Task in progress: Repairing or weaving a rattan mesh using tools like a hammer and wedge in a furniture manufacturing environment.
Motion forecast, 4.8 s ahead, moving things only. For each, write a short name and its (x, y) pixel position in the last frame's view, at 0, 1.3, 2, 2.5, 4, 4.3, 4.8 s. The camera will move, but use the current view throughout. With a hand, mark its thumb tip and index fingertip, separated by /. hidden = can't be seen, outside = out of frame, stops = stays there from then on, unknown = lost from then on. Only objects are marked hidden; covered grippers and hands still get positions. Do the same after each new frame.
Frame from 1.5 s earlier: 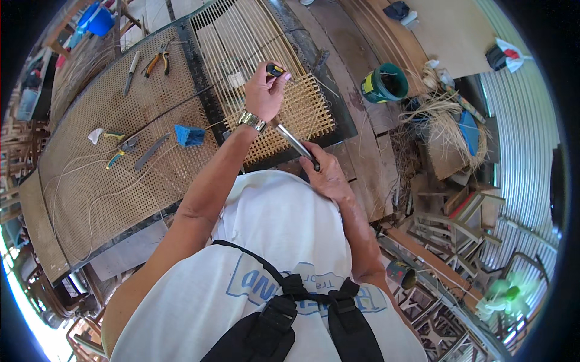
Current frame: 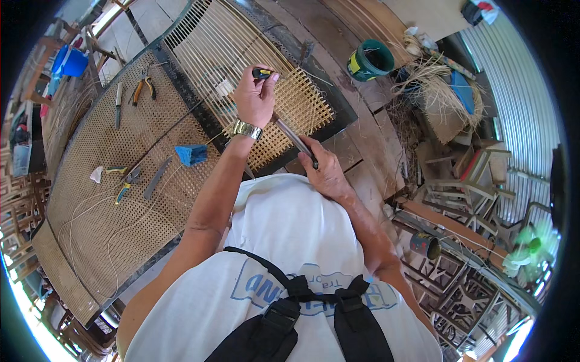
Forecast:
black and yellow screwdriver: (266, 74) (267, 74) (271, 79) (270, 85) (284, 87) (286, 90) (288, 86)
metal hammering rod with black grip: (295, 139) (298, 131) (309, 122) (314, 140) (323, 133) (318, 150) (353, 121)
left hand: (276, 74)/(267, 70) (278, 75)/(268, 71) (281, 81)/(273, 76) (283, 85)/(274, 80) (294, 91)/(286, 85) (296, 95)/(289, 89) (299, 89)/(290, 83)
right hand: (304, 153)/(305, 136) (309, 149)/(310, 134) (316, 153)/(318, 137) (328, 163)/(328, 147) (331, 160)/(332, 144) (332, 170)/(331, 155) (358, 151)/(361, 136)

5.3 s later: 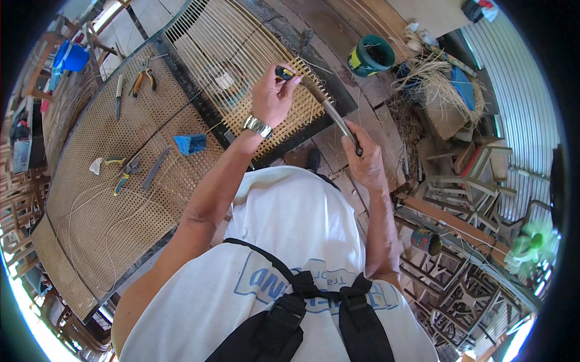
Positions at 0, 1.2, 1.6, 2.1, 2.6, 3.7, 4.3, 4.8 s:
black and yellow screwdriver: (287, 74) (287, 89) (293, 93) (300, 93) (333, 265) (439, 170) (270, 83) (241, 76)
metal hammering rod with black grip: (333, 112) (328, 134) (364, 132) (346, 133) (373, 177) (366, 126) (400, 110) (330, 141)
left hand: (298, 81)/(289, 74) (298, 92)/(292, 86) (304, 97)/(298, 89) (307, 98)/(301, 89) (352, 330)/(377, 284) (517, 229)/(514, 175) (286, 92)/(282, 91) (250, 71)/(244, 69)
right hand: (349, 135)/(352, 122) (341, 164)/(344, 148) (369, 160)/(372, 149) (360, 157)/(363, 144) (376, 192)/(378, 187) (373, 137)/(372, 134) (396, 147)/(389, 134) (336, 173)/(335, 164)

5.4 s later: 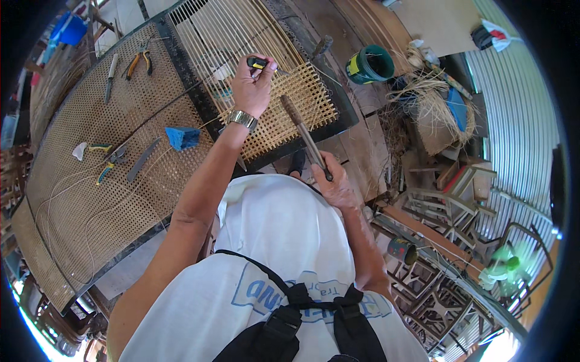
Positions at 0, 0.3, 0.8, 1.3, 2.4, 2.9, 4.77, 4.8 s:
black and yellow screwdriver: (262, 64) (265, 64) (262, 62) (264, 63) (265, 71) (270, 73) (282, 83) (282, 83)
metal hammering rod with black grip: (306, 136) (299, 131) (288, 131) (289, 134) (299, 125) (301, 134) (317, 134) (316, 131)
left hand: (276, 63)/(266, 60) (280, 65)/(270, 61) (275, 62)/(266, 58) (279, 65)/(270, 61) (278, 73)/(269, 67) (284, 73)/(275, 67) (295, 88)/(289, 81) (295, 88)/(288, 81)
right hand: (313, 166)/(314, 155) (304, 146)/(308, 134) (295, 150)/(298, 137) (297, 152)/(300, 139) (306, 148)/(310, 134) (309, 155)/(311, 141) (319, 167)/(321, 151) (320, 165)/(324, 149)

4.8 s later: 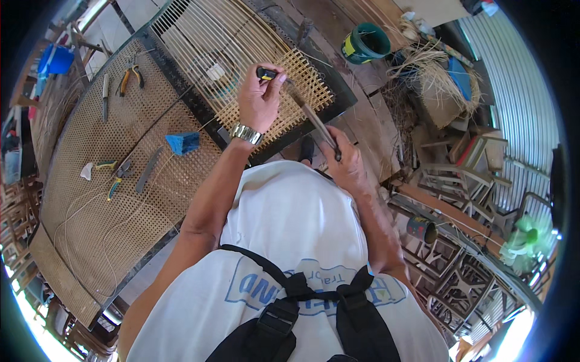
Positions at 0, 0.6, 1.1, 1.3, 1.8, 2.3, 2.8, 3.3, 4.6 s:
black and yellow screwdriver: (269, 74) (269, 69) (274, 73) (269, 78) (273, 77) (275, 83) (274, 84) (275, 79) (285, 91)
metal hammering rod with black grip: (313, 117) (303, 137) (311, 131) (310, 138) (310, 137) (315, 144) (317, 142) (345, 125) (356, 128)
left hand: (283, 77)/(275, 71) (282, 72)/(273, 66) (285, 75)/(277, 68) (284, 80)/(275, 72) (287, 79)/(279, 73) (289, 85)/(281, 78) (288, 86)/(280, 79) (289, 81)/(281, 74) (298, 93)/(288, 85)
right hand: (322, 151)/(324, 134) (317, 153)/(316, 134) (322, 151)/(325, 135) (322, 159)/(324, 142) (322, 159)/(322, 143) (329, 166)/(328, 149) (331, 163)/(331, 146) (351, 154)/(356, 136) (362, 160)/(367, 143)

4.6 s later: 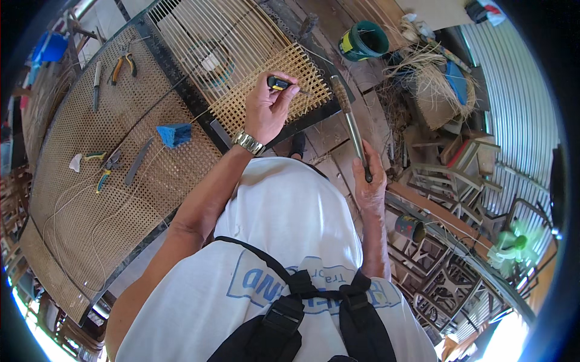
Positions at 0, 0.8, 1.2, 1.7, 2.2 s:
black and yellow screwdriver: (283, 85) (245, 81) (259, 66) (272, 69) (256, 72)
metal hammering rod with black grip: (353, 127) (357, 146) (342, 129) (339, 112) (306, 135)
left hand: (296, 89)/(287, 79) (262, 82)/(252, 77) (272, 65)/(261, 60) (285, 73)/(276, 64) (270, 74)/(260, 66)
right hand: (356, 159)/(362, 142) (355, 176)/(359, 165) (345, 160)/(348, 147) (340, 139)/(346, 124) (318, 159)/(319, 142)

